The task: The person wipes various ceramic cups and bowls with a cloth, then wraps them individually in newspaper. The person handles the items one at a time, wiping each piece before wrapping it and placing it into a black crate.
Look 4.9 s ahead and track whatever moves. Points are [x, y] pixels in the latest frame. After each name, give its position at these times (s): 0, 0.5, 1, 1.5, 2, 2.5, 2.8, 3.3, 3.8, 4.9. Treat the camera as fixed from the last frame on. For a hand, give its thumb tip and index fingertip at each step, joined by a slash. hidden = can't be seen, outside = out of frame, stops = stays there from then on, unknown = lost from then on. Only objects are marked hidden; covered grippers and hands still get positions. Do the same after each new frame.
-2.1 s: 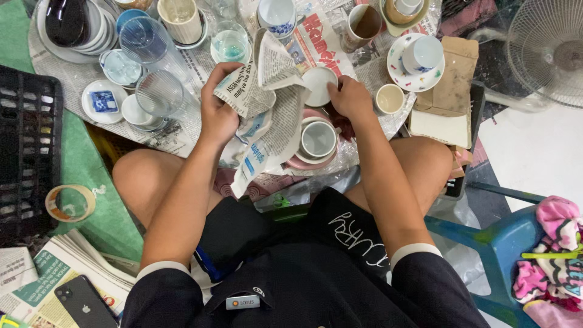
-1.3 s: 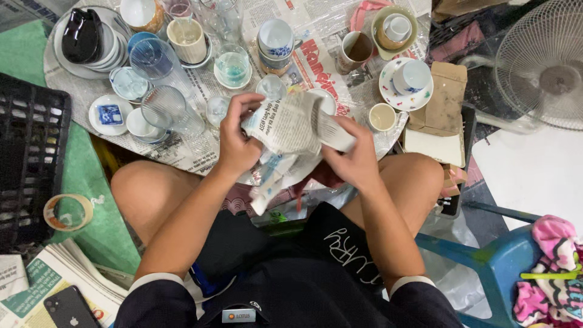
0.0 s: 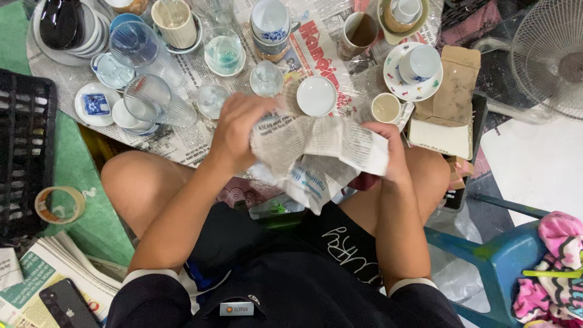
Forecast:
newspaper sheet: [314, 155] [294, 127] [299, 147] [298, 143] [296, 207] [280, 268] [257, 280] [222, 248] [253, 263] [265, 279]
left hand: [273, 136]/[270, 98] [253, 106]/[247, 92] [253, 125]/[258, 124] [220, 115]/[245, 110] [271, 197]/[265, 188] [276, 260]/[268, 243] [247, 273]/[246, 261] [196, 253]/[197, 241] [194, 264]/[210, 271] [232, 277]/[235, 266]
right hand: [361, 144]/[369, 127] [340, 127]/[336, 129] [348, 119]/[349, 112] [347, 141]/[350, 135] [345, 182]/[345, 177] [314, 253]/[301, 254] [294, 267]/[297, 256] [266, 262]/[264, 221] [279, 230]/[269, 232] [281, 246]/[278, 237]

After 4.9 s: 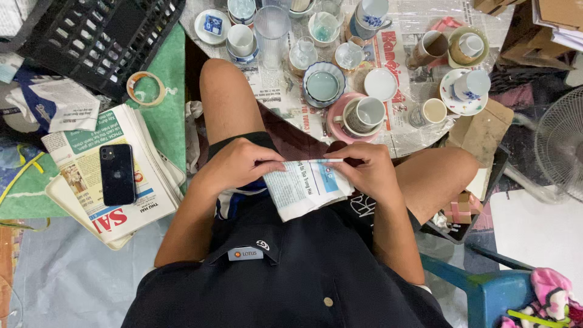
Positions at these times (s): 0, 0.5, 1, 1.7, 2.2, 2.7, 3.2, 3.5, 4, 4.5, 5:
newspaper sheet: [307, 185] [306, 147] [302, 167] [300, 164] [257, 171] hidden hidden hidden hidden hidden hidden
small white dish: [380, 84] [380, 84] [380, 84] [380, 84] [380, 84] [380, 84] [380, 84] [380, 84] [380, 84] [360, 101] [378, 71]
maroon cloth: [339, 150] [339, 150] [339, 150] [339, 150] [339, 150] [339, 150] [339, 150] [339, 150] [388, 123] [434, 115] [424, 114]
left hand: [284, 171]/[287, 165] [294, 145]/[291, 139] [275, 152]/[282, 157] [284, 153]/[291, 144] [254, 159]/[256, 150] outside [36, 34]/[27, 57] [14, 16]/outside [331, 74]/[331, 61] [361, 84]/[362, 80] [374, 58]/[369, 53]
right hand: [330, 162]/[330, 154] [327, 165]/[343, 127] [341, 165]/[315, 163] [317, 155]/[317, 147] [276, 169]/[276, 163] [236, 172]/[228, 161] [246, 165]/[239, 151] [281, 183]/[263, 132] [415, 133]/[423, 114] [459, 106]/[459, 96] [447, 105]/[446, 95]

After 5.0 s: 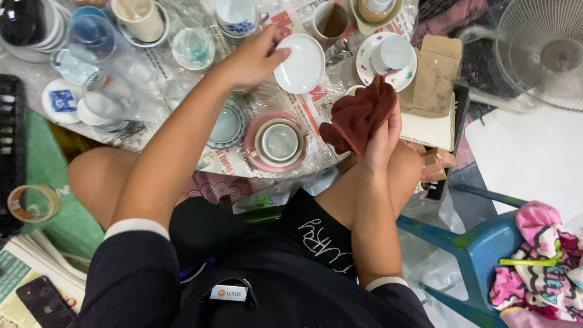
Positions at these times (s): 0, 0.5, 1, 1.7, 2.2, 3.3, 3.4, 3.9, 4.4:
small white dish: [299, 64] [222, 174] [206, 177] [194, 172] hidden hidden [155, 159] [163, 167] [220, 121]
maroon cloth: [360, 117] [236, 128] [218, 139] [205, 137] [208, 144] [187, 168] [192, 174] [229, 189] [264, 187]
left hand: [286, 54]/[279, 45] [195, 146]/[207, 127] [178, 155]/[195, 149] [161, 154]/[190, 149] [163, 155]/[191, 146] [201, 160]/[205, 152] [184, 160]/[196, 154] [178, 167]/[189, 172] [191, 119]/[201, 122]
right hand: [380, 106]/[379, 87] [222, 169]/[209, 149] [205, 187]/[190, 157] [200, 202]/[191, 160] [189, 209]/[170, 181] [196, 224]/[166, 224] [202, 224]/[174, 224] [256, 210]/[232, 198] [277, 188]/[262, 179]

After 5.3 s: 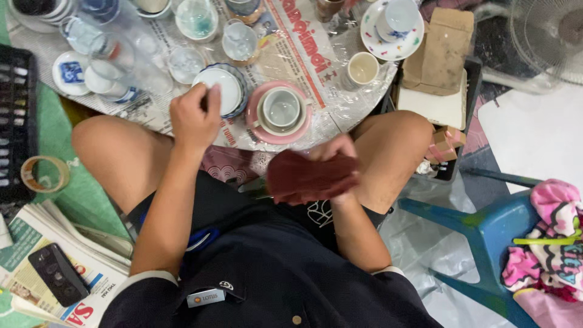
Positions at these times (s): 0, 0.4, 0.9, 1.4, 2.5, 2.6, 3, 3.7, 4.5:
maroon cloth: [312, 178] [365, 138] [364, 136] [361, 137] [385, 116] [334, 131] [274, 140] [267, 185] [257, 134]
cream cup with blue pattern: [362, 70] [362, 70] [355, 65] [355, 55] [212, 139] [214, 143] [232, 151] [231, 168] [237, 146]
left hand: [222, 85]/[214, 99] [350, 84]/[343, 43] [349, 87]/[346, 62] [352, 81]/[352, 49] [171, 141]/[222, 116] [177, 137]/[223, 119] [222, 143]/[235, 138] [228, 184]/[232, 144] [213, 132]/[252, 125]
right hand: [343, 174]/[327, 151] [384, 134]/[380, 125] [371, 130]/[370, 121] [364, 130]/[364, 120] [268, 151]/[260, 132] [251, 156]/[241, 138] [273, 171]/[263, 160] [252, 162]/[246, 152] [248, 163]/[243, 135]

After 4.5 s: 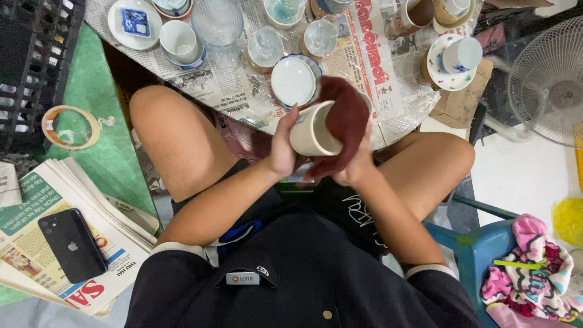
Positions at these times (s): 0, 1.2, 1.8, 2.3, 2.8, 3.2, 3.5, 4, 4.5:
maroon cloth: [346, 120] [304, 138] [301, 147] [311, 141] [294, 154] [301, 133] [318, 138] [320, 143] [341, 97]
cream cup with blue pattern: [314, 129] hidden hidden [320, 166] [318, 158] [316, 151] [315, 145] [325, 121] [338, 91]
left hand: [294, 110]/[330, 112] [322, 136]/[332, 105] [321, 151]/[331, 135] [319, 178]/[331, 136] [314, 138]/[329, 127] [321, 139]/[322, 119] [325, 147]/[315, 110] [302, 117]/[325, 103] [327, 56]/[364, 78]
right hand: [329, 148]/[327, 119] [306, 172]/[312, 145] [326, 151]/[324, 133] [351, 143]/[336, 126] [305, 166]/[302, 147] [326, 132]/[323, 122] [338, 111]/[321, 113] [318, 167]/[337, 120] [355, 115]/[372, 79]

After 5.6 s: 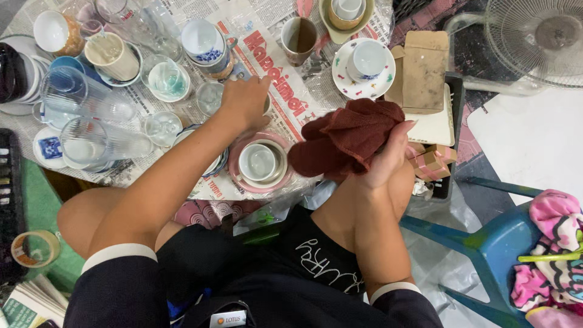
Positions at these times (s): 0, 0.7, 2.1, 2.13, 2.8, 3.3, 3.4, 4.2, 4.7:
maroon cloth: [351, 137] [334, 140] [247, 254] [245, 254] [232, 214] [201, 244] [202, 245] [215, 235] [169, 254]
cream cup with blue pattern: [264, 103] [252, 121] stops
tall brown cup: [299, 40] [281, 32] [205, 247] [204, 247] [196, 218] [197, 233] [197, 235] [192, 251] hidden
left hand: [269, 122]/[262, 84] [300, 50]/[279, 6] [200, 278]/[200, 232] [200, 279]/[198, 233] [205, 242]/[185, 201] [191, 196]/[225, 189] [196, 199]/[225, 186] [231, 266]/[187, 223] [192, 199]/[227, 178]
right hand: [415, 123]/[376, 104] [394, 118]/[364, 102] [237, 273]/[224, 237] [238, 271]/[224, 238] [226, 241]/[230, 205] [219, 243]/[198, 242] [213, 241]/[194, 230] [206, 270]/[183, 227] [185, 252]/[165, 252]

